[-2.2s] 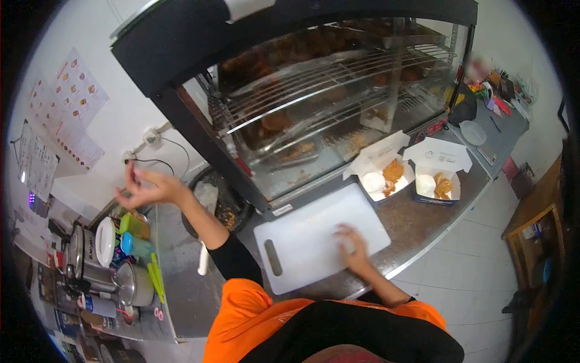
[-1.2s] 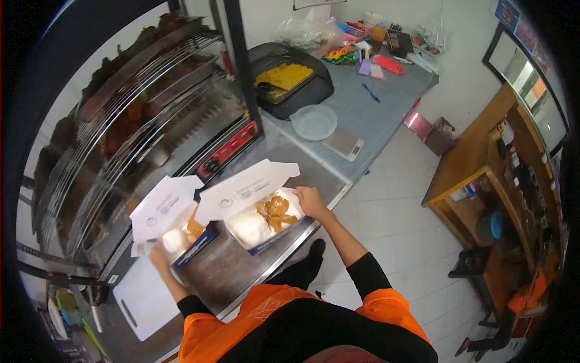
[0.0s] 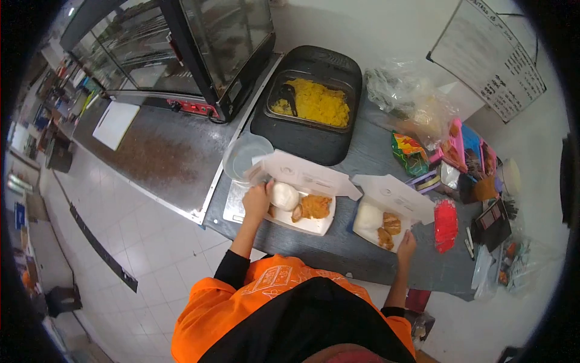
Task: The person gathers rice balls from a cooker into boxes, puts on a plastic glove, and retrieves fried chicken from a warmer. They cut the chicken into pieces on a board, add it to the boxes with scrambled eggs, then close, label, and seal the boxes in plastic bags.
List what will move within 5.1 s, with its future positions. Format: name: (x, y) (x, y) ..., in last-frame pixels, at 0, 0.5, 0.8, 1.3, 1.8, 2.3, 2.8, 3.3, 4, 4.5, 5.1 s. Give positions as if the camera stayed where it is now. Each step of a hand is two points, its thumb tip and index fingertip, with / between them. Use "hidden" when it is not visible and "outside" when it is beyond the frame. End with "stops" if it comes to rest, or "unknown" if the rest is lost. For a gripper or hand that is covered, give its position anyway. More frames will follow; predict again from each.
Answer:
orange Mang Katsu meal box: (385, 218) (361, 208) stops
white paper order receipt: (258, 172) (261, 139) (257, 123) (341, 224) (321, 209) (336, 195) (328, 192) (321, 175) (293, 126) stops
black mesh food cover: (310, 103) (310, 103) (319, 97) (309, 104) (306, 101) (308, 100) (253, 59) (257, 68) stops
black serving scoop: (288, 96) (288, 96) (288, 96) (288, 96) (288, 96) (288, 96) (288, 96) (288, 97) (291, 98) (294, 99) (297, 111)
left hand: (272, 182)/(265, 191) (292, 178)/(257, 117) (289, 177)/(254, 108) (343, 250)/(333, 237) (316, 218)/(327, 214) (322, 205)/(341, 203) (327, 197)/(341, 195) (325, 177)/(335, 163) (295, 118)/(289, 120) stops
right hand: (408, 230)/(405, 232) (401, 109)/(386, 126) (348, 122)/(342, 135) (358, 133)/(353, 145) (363, 134)/(356, 149) (359, 127)/(345, 143) (288, 49)/(292, 50) (284, 101)/(291, 86) (302, 107)/(302, 97) (302, 106)/(294, 95) (303, 115)/(298, 104)

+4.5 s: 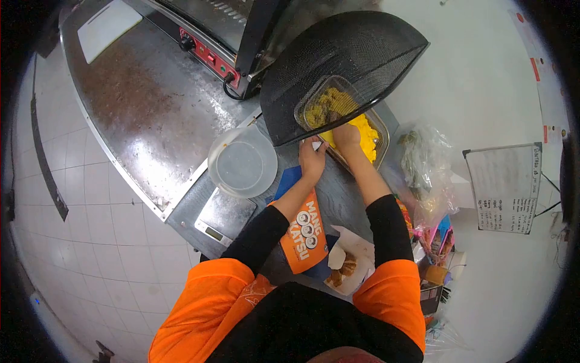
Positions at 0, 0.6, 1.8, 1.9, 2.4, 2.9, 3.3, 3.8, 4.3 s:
white paper order receipt: (316, 145) (317, 146) (383, 227) (384, 230) (351, 253) (337, 210) (338, 161) (331, 159) (334, 160)
black serving scoop: (333, 116) (330, 133) (385, 283) (365, 287) (372, 307) (379, 170) (356, 103) (330, 122) (334, 131)
left hand: (327, 144)/(316, 141) (326, 145)/(316, 142) (371, 241)/(378, 236) (372, 243)/(376, 240) (350, 268)/(347, 265) (343, 203)/(354, 200) (331, 145)/(327, 145) stops
right hand: (336, 129)/(335, 111) (334, 142)/(334, 124) (388, 293)/(380, 285) (365, 296)/(362, 285) (373, 319)/(371, 307) (379, 180)/(382, 168) (350, 109)/(355, 96) (334, 137)/(333, 116) (339, 133)/(337, 124)

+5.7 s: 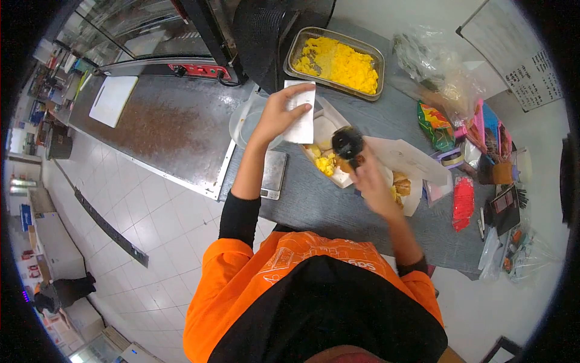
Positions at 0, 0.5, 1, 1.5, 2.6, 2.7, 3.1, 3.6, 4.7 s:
white paper order receipt: (299, 113) (285, 127) (391, 136) (443, 130) (444, 108) (452, 80) (435, 80) (459, 103) (370, 17)
black mesh food cover: (272, 36) (272, 36) (272, 36) (272, 36) (272, 36) (272, 36) (272, 36) (272, 36) (310, 5)
black serving scoop: (348, 145) (325, 68) stops
small clear packet of green garnish: hidden hidden hidden hidden (461, 32) (457, 42) (449, 57) (451, 120) hidden
left hand: (311, 108)/(313, 89) (299, 169)/(276, 91) (398, 194)/(383, 100) (449, 175)/(438, 100) (454, 136)/(436, 75) (465, 90)/(450, 54) (461, 69)/(445, 65) (464, 129)/(455, 115) (353, 18)/outside
right hand: (358, 167)/(363, 141) (332, 70)/(334, 64) (434, 66)/(434, 59) (418, 47)/(419, 45) (465, 40)/(471, 32) (465, 56)/(468, 50) (465, 77)/(467, 76) (458, 153)/(467, 139) (354, 190)/(347, 172)

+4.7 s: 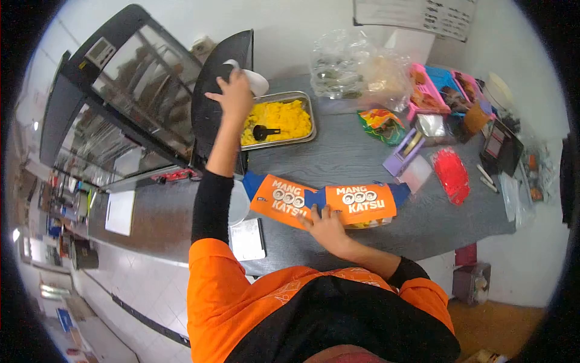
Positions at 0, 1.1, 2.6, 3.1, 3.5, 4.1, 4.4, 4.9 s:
white paper order receipt: (252, 82) (319, 155) (293, 200) (424, 236) (516, 287) hidden (525, 305) (447, 241)
black mesh food cover: (217, 95) (279, 121) stops
left hand: (241, 92)/(240, 71) (327, 162)/(313, 142) (307, 211)/(306, 210) (429, 236)/(434, 218) (526, 278)/(533, 268) unknown
right hand: (315, 226)/(301, 214) (453, 89)/(460, 87) (349, 202)/(357, 189) (424, 254)/(446, 227) (502, 304)/(522, 295) unknown

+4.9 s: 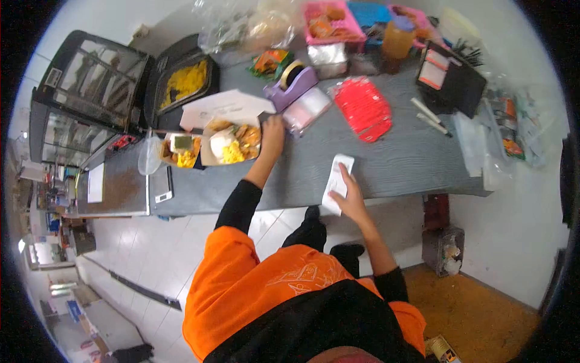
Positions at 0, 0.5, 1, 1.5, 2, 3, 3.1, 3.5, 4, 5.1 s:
orange Mang Katsu meal box: (230, 136) (230, 136) (230, 136) (230, 136) (247, 143) (271, 160) (275, 159) (269, 158) (268, 157) (273, 151)
white paper order receipt: (338, 184) (329, 151) (330, 150) (330, 148) (326, 150) stops
blue pen: (288, 127) (286, 174) (299, 187) (282, 190) (290, 128) stops
left hand: (278, 130)/(280, 122) (305, 153)/(300, 153) (316, 158)/(312, 160) (304, 162)/(299, 161) (280, 166)/(278, 158) (246, 170)/(248, 158) (253, 171)/(249, 158) (241, 159)/(236, 146) (249, 181)/(248, 154) (264, 100)/(268, 102)
right hand: (334, 193)/(343, 164) (319, 173)/(333, 139) unknown

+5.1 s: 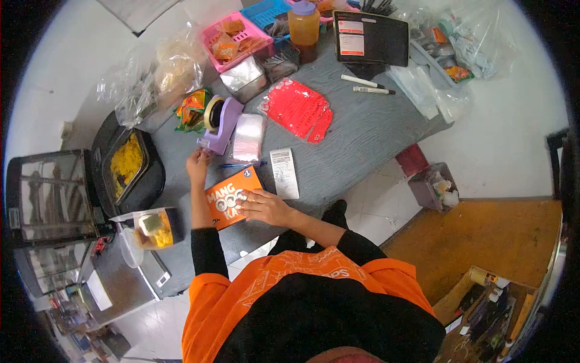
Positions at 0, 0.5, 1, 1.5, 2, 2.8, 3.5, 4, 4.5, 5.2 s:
orange Mang Katsu meal box: (156, 228) (156, 228) (160, 223) (179, 205) (194, 217) (234, 195) (233, 201) (226, 206) (231, 198) (227, 202)
orange Mang Katsu meal box: (234, 198) (228, 199) (224, 205) (217, 210) (240, 200) hidden hidden hidden hidden hidden
left hand: (203, 149)/(207, 150) (240, 220)/(229, 212) (133, 225)/(131, 228) (151, 223)/(152, 223) (151, 236)/(150, 231) (173, 208)/(165, 199) (211, 226)/(201, 217) (204, 237)/(186, 218) (218, 234)/(201, 212) (198, 135)/(199, 134)
right hand: (251, 220)/(241, 210) (250, 217)/(239, 211) (249, 219)/(233, 218) (237, 223)/(230, 204) (203, 200)/(206, 181) (254, 158)/(254, 139) (257, 201)/(245, 190) (253, 215)/(247, 191) (265, 210)/(242, 193) (237, 232)/(228, 224)

